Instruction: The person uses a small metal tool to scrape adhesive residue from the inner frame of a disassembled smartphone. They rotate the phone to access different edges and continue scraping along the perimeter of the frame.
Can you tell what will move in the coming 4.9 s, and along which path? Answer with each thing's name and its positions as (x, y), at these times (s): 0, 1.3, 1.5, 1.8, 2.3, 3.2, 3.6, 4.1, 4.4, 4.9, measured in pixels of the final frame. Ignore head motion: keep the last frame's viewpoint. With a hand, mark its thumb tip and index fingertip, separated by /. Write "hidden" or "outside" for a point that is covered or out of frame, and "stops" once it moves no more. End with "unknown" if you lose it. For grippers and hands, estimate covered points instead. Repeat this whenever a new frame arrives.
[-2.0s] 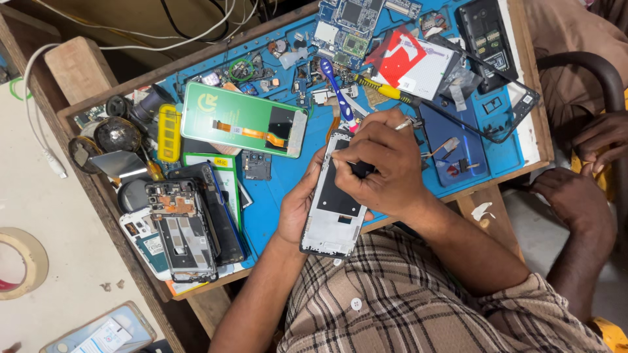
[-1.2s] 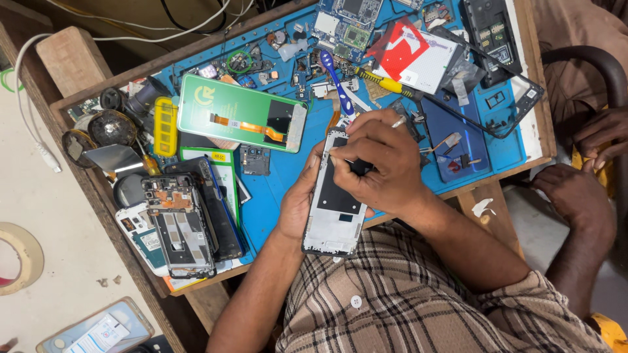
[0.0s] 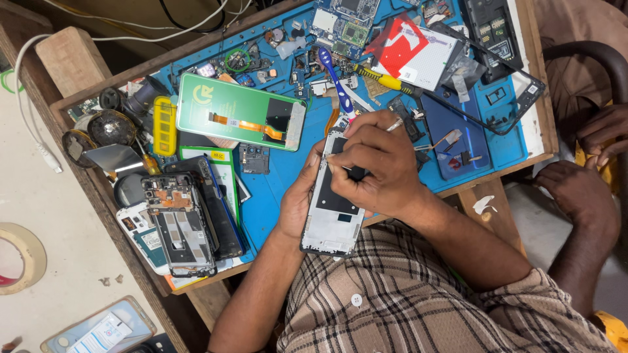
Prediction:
silver and black smartphone inner frame: (338, 193) (339, 190) (339, 191) (339, 189) (340, 188) (339, 189) (333, 182) (334, 181) (326, 174) (329, 182)
small metal scraping tool: (332, 160) (324, 195) (329, 173) (325, 185) (327, 175) (334, 153) (322, 183) (307, 220) (308, 210) (311, 194)
left hand: (313, 155)/(340, 138) (312, 156)/(337, 139) (313, 157)/(336, 139) (313, 158)/(335, 139) (312, 155)/(337, 135) (313, 152)/(335, 132) (307, 153)/(331, 130) (302, 159)/(333, 138) (299, 149)/(322, 135) (299, 162)/(333, 165)
right hand: (335, 164)/(340, 161) (325, 198)/(332, 202) (332, 177)/(335, 176) (325, 190)/(334, 193) (328, 183)/(333, 182) (339, 159)/(342, 156) (328, 185)/(331, 184) (311, 218)/(312, 217) (313, 203)/(312, 198) (313, 197)/(314, 194)

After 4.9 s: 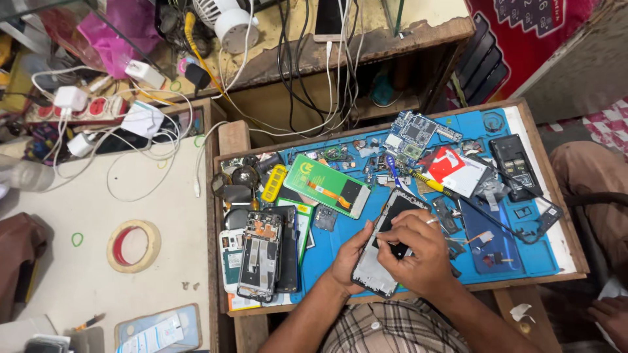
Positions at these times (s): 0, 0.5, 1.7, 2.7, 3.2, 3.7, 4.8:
silver and black smartphone inner frame: (391, 243) (385, 214) (385, 226) (394, 230) (397, 232) (393, 234) (392, 228)
small metal scraping tool: (381, 237) (355, 241) hidden (377, 233) (383, 224) (388, 214) (360, 264)
left hand: (369, 220)/(396, 229) (363, 188)/(409, 197) (363, 206)/(400, 217) (371, 210)/(400, 216) (374, 211)/(403, 217) (372, 215)/(402, 218) (367, 210)/(410, 211)
right hand: (382, 241)/(384, 237) (360, 247)/(360, 240) (364, 254)/(369, 249) (379, 237)/(382, 233) (383, 237)/(386, 232) (391, 218)/(397, 215) (364, 267)/(367, 265)

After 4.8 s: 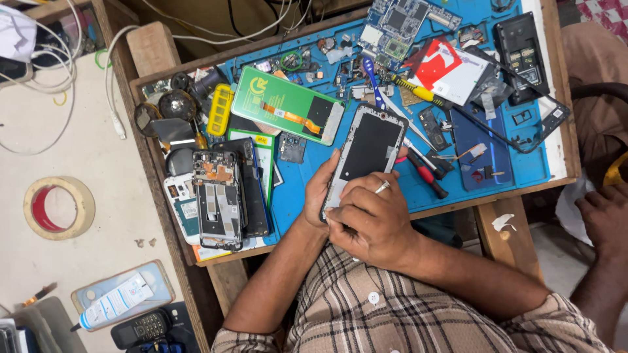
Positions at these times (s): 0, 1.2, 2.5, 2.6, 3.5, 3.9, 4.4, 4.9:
small metal scraping tool: (329, 215) (325, 224) hidden hidden (424, 139) hidden hidden hidden
left hand: (334, 150)/(384, 146) (339, 149)/(388, 141) (344, 155)/(377, 152) (343, 156)/(374, 153) (335, 147)/(384, 137) (342, 149)/(388, 137) (340, 151)/(376, 132) (346, 152)/(384, 136)
right hand: (334, 218)/(336, 217) (329, 229)/(333, 224) (366, 158)/(373, 152) (364, 161)/(371, 157) (435, 142)/(433, 131) (365, 202)/(359, 196) (359, 217)/(349, 200) (358, 219)/(352, 202)

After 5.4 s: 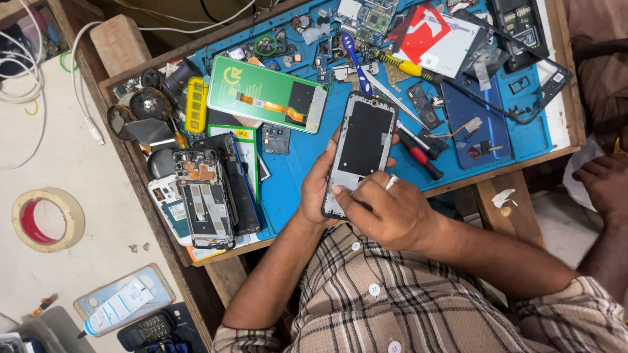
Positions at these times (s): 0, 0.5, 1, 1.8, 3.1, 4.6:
silver and black smartphone inner frame: (359, 158) (363, 161) (365, 162) (365, 162) (369, 168) (332, 158)
small metal scraping tool: hidden hidden hidden hidden (353, 182) (431, 150)
left hand: (329, 139)/(366, 114) (333, 140)/(370, 114) (336, 144)/(376, 126) (335, 142)/(373, 133) (340, 153)/(364, 127) (293, 164)/(328, 111)
right hand: (348, 204)/(335, 190) (343, 203)/(339, 194) (338, 189)/(343, 185) (363, 199)/(344, 188) (358, 180)/(362, 175) (446, 152)/(445, 144)

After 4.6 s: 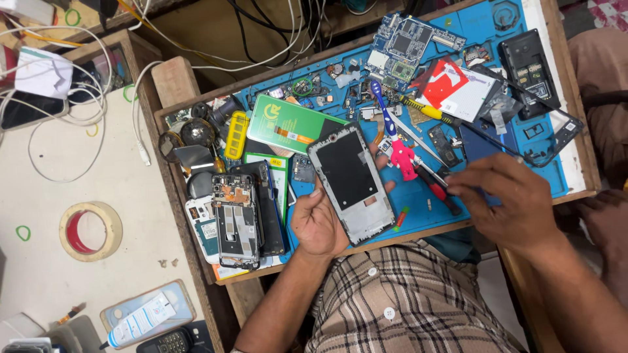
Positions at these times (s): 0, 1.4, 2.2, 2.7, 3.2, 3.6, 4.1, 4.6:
silver and black smartphone inner frame: (351, 184) (370, 192) (369, 192) (372, 195) stops
small metal scraping tool: (442, 182) (329, 191) (339, 185) (334, 186) (332, 192) (332, 186) (330, 192) (333, 187)
left hand: (317, 188)/(349, 144) (294, 180)/(357, 149) (293, 176)/(357, 147) (299, 175)/(362, 149) (304, 174)/(369, 155) (310, 172)/(373, 159) (307, 176)/(365, 158) (306, 175)/(363, 156)
right hand: (455, 185)/(454, 177) (332, 199)/(333, 190) (340, 187)/(344, 180) (341, 187)/(335, 183) (336, 194)/(335, 189) stops

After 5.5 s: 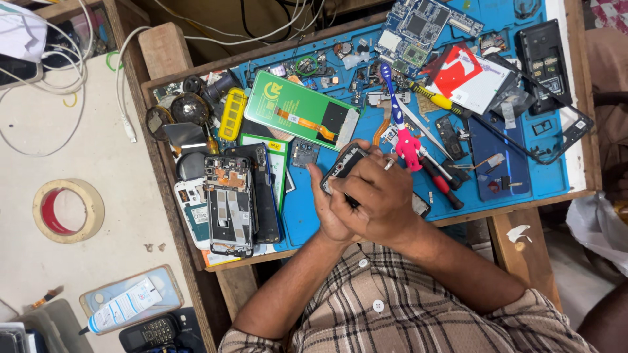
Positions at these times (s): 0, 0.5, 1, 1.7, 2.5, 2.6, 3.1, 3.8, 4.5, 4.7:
silver and black smartphone inner frame: (375, 189) (373, 189) (375, 189) (367, 190) (410, 199) (407, 189) (400, 173) stops
small metal scraping tool: (333, 185) (338, 172) (339, 174) hidden hidden hidden hidden hidden hidden hidden
left hand: (305, 165)/(364, 147) (303, 165)/(364, 145) (304, 164)/(367, 146) (287, 165)/(349, 136) (369, 180)/(422, 174) (363, 177)/(415, 171) (355, 174)/(391, 181) (354, 178)/(387, 185) stops
right hand: (336, 187)/(337, 182) (339, 177)/(343, 174) (338, 178)/(342, 176) (429, 183)/(432, 176) (448, 149)/(449, 144) (454, 137)/(461, 135) (359, 215)/(357, 208) (356, 220)/(350, 212) (355, 216)/(348, 210) (358, 226)/(350, 217)

